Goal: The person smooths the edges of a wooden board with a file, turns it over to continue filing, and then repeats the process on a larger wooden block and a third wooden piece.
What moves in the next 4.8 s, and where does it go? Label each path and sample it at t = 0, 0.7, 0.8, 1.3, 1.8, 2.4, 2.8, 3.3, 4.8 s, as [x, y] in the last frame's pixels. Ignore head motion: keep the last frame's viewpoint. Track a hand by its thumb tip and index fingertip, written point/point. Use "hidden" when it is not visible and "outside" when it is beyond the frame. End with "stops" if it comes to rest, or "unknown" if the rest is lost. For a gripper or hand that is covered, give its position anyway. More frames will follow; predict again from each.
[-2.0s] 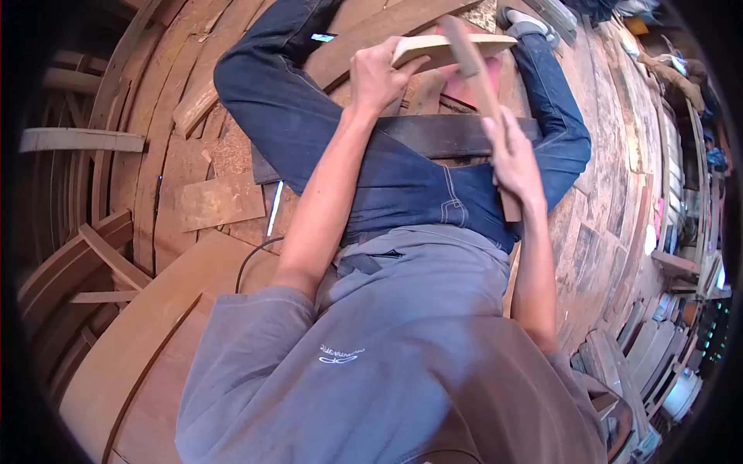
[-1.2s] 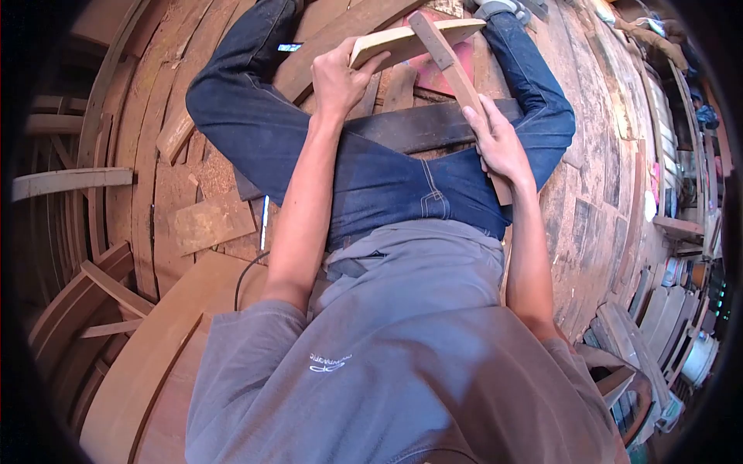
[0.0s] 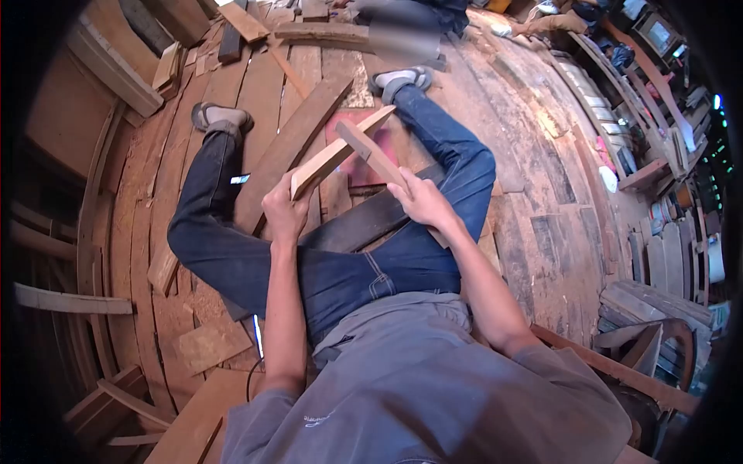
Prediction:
pale curved wooden board: [339, 152] [339, 152] [342, 152] [347, 155] [341, 150] [335, 153] [332, 153] [322, 152] [334, 163]
long wooden sanding file: [392, 177] [379, 179] [368, 196] [394, 182] [363, 216] [355, 217] [357, 211] [354, 195] [344, 195]
left hand: [317, 178]/[303, 168] [317, 179]/[305, 167] [313, 183]/[303, 169] [320, 188]/[312, 172] [309, 182]/[296, 175] [309, 182]/[294, 178] [301, 178]/[287, 176] [296, 180]/[283, 178] [266, 180]/[271, 192]
right hand: [390, 186]/[398, 173] [380, 191]/[384, 177] [374, 212]/[375, 191] [393, 194]/[400, 185] [374, 227]/[377, 206] [366, 230]/[370, 210] [366, 225]/[371, 202] [357, 211]/[364, 191] [349, 209]/[337, 183]

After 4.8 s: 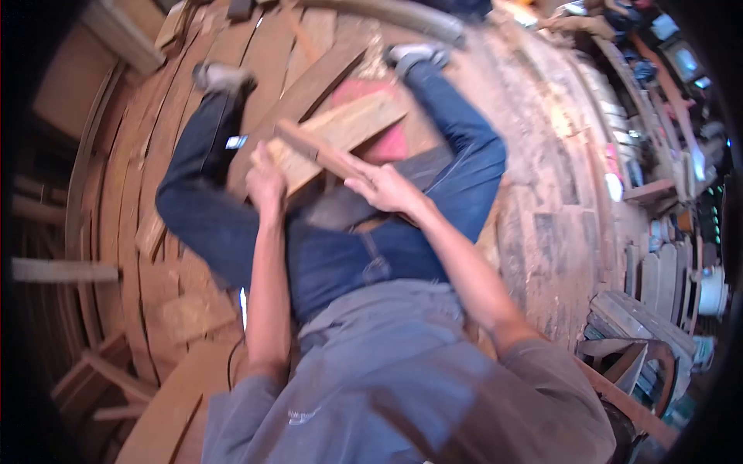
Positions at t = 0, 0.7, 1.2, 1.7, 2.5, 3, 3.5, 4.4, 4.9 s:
long wooden sanding file: [346, 167] [352, 163] [378, 146] [338, 177] [332, 187] [383, 163] [350, 171] [354, 175] [375, 152]
left hand: [263, 144]/[268, 158] [271, 141]/[279, 153] [274, 140]/[280, 144] [268, 138]/[280, 156] [246, 147]/[272, 166] [248, 147]/[269, 172] [253, 141]/[277, 166] [280, 139]/[277, 149] [278, 139]/[274, 144]
right hand: [350, 183]/[340, 154] [360, 183]/[354, 144] [371, 157]/[372, 125] [338, 195]/[330, 159] [337, 206]/[329, 169] [374, 173]/[373, 146] [344, 185]/[337, 150] [357, 193]/[346, 153] [373, 172]/[371, 134]

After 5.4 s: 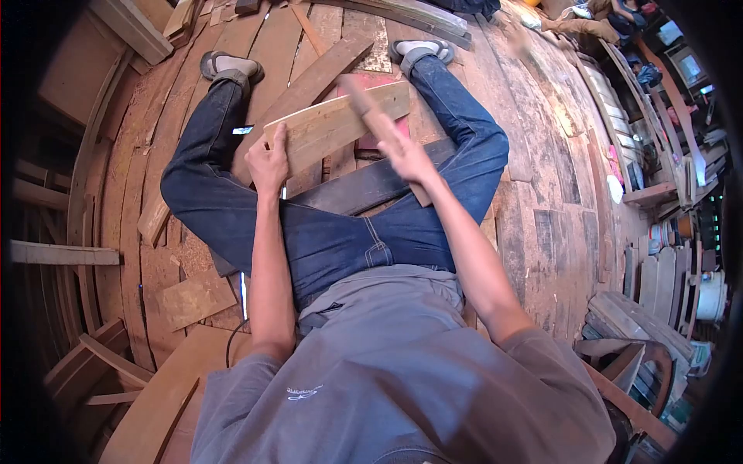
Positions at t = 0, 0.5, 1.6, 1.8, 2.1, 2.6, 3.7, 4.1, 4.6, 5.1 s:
pale curved wooden board: [334, 125] [330, 125] [320, 112] [315, 116] [336, 132] [331, 133] [353, 126] [351, 126] [360, 118] [354, 121]
long wooden sanding file: [388, 136] [404, 134] [371, 149] [369, 138] [352, 149] [359, 147] [357, 164] [407, 161] [379, 172] [385, 164]
left hand: [282, 125]/[278, 131] [274, 122]/[273, 134] [273, 123]/[267, 125] [266, 124]/[260, 127] [272, 130]/[274, 141] [264, 128]/[272, 152] [308, 132]/[293, 127] [307, 135]/[295, 124] [309, 142]/[303, 122] [304, 147]/[297, 128]
right hand: [379, 143]/[382, 112] [394, 137]/[397, 112] [368, 148]/[382, 155] [362, 133]/[377, 142] [348, 153]/[366, 152] [351, 148]/[367, 143] [355, 180]/[371, 170] [407, 169]/[412, 172] [375, 179]/[374, 136] [378, 175]/[372, 140]

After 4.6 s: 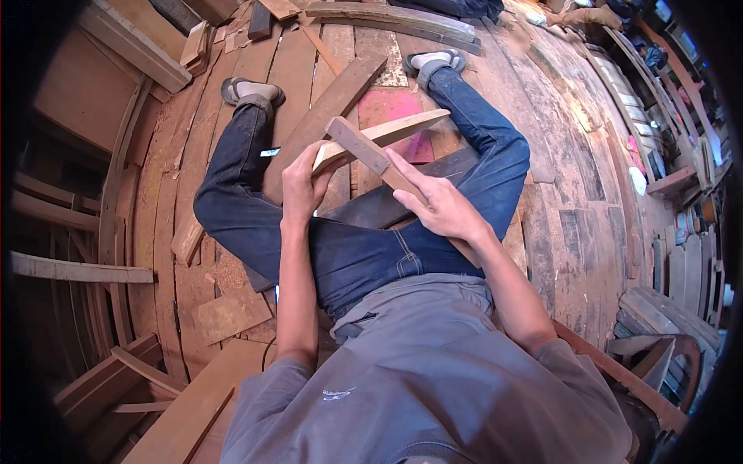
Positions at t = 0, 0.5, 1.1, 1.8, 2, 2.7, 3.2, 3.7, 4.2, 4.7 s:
long wooden sanding file: [403, 186] [408, 178] [417, 183] [421, 178] [440, 170] [417, 183] [385, 193] [420, 174] [391, 201] [424, 168]
left hand: [335, 162]/[328, 143] [330, 166]/[323, 149] [335, 160]/[322, 146] [333, 162]/[320, 150] [334, 160]/[322, 148] [353, 166]/[336, 148] [345, 177]/[340, 157] [352, 168]/[346, 146] [352, 169]/[342, 152] [359, 165]/[347, 148]
right hand: [399, 192]/[396, 153] [403, 189]/[394, 156] [402, 179]/[402, 146] [405, 178]/[399, 146] [428, 163]/[434, 132] [399, 164]/[412, 151] [371, 196]/[378, 172] [404, 169]/[411, 135] [376, 197]/[382, 157] [401, 164]/[406, 129]

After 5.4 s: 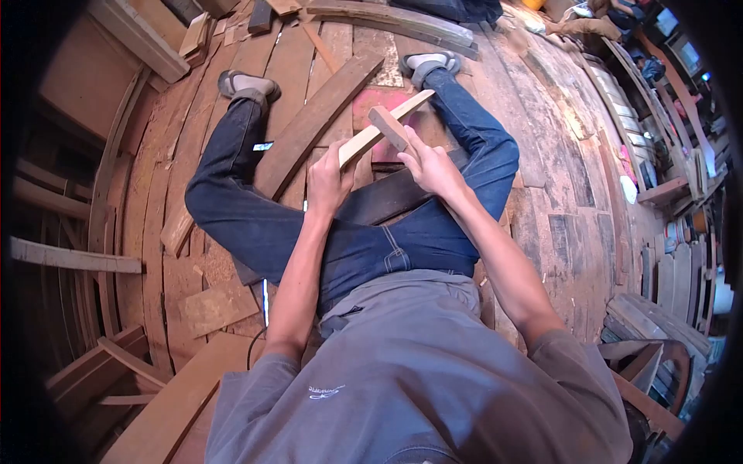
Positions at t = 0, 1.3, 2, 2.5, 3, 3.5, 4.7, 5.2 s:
pale curved wooden board: [378, 128] [387, 121] [379, 123] [379, 128] [381, 129] [382, 128] [393, 130] [395, 125]
long wooden sanding file: [418, 159] [398, 197] [393, 188] [423, 158] [424, 155] [410, 182] [436, 156] [436, 151]
right hand: [395, 160]/[399, 126] [369, 193]/[371, 154] [374, 189]/[376, 148] [402, 148]/[408, 122] [401, 140]/[405, 112] [387, 171]/[394, 136] [415, 138]/[424, 117] [416, 128]/[422, 107]

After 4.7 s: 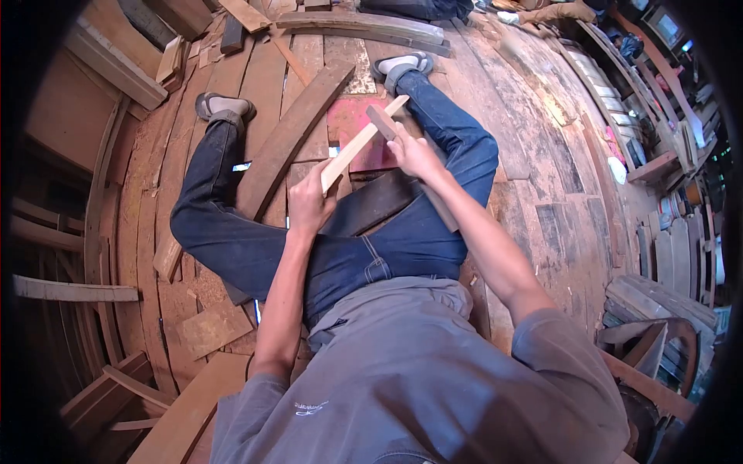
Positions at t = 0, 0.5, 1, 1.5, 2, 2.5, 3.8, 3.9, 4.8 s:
pale curved wooden board: [361, 140] [363, 135] [366, 138] [380, 147] [384, 158] [372, 162] [355, 170] [356, 163] [346, 42]
long wooden sanding file: [410, 160] [410, 155] [408, 176] [408, 179] [411, 173] [401, 171] [410, 206] [413, 204] [438, 179]
left hand: [334, 179]/[329, 159] [333, 179]/[328, 162] [352, 183]/[345, 157] [382, 200]/[381, 165] [354, 165]/[336, 161] [355, 154]/[359, 163] [345, 147]/[370, 161] [348, 146]/[366, 162] [337, 106]/[322, 95]
right hand: [387, 145]/[394, 123] [387, 134]/[392, 112] [385, 139]/[388, 156] [381, 158]/[390, 154] [388, 157]/[398, 150] [377, 154]/[396, 146] [395, 188]/[394, 155] [398, 186]/[398, 152] [413, 161]/[430, 134]

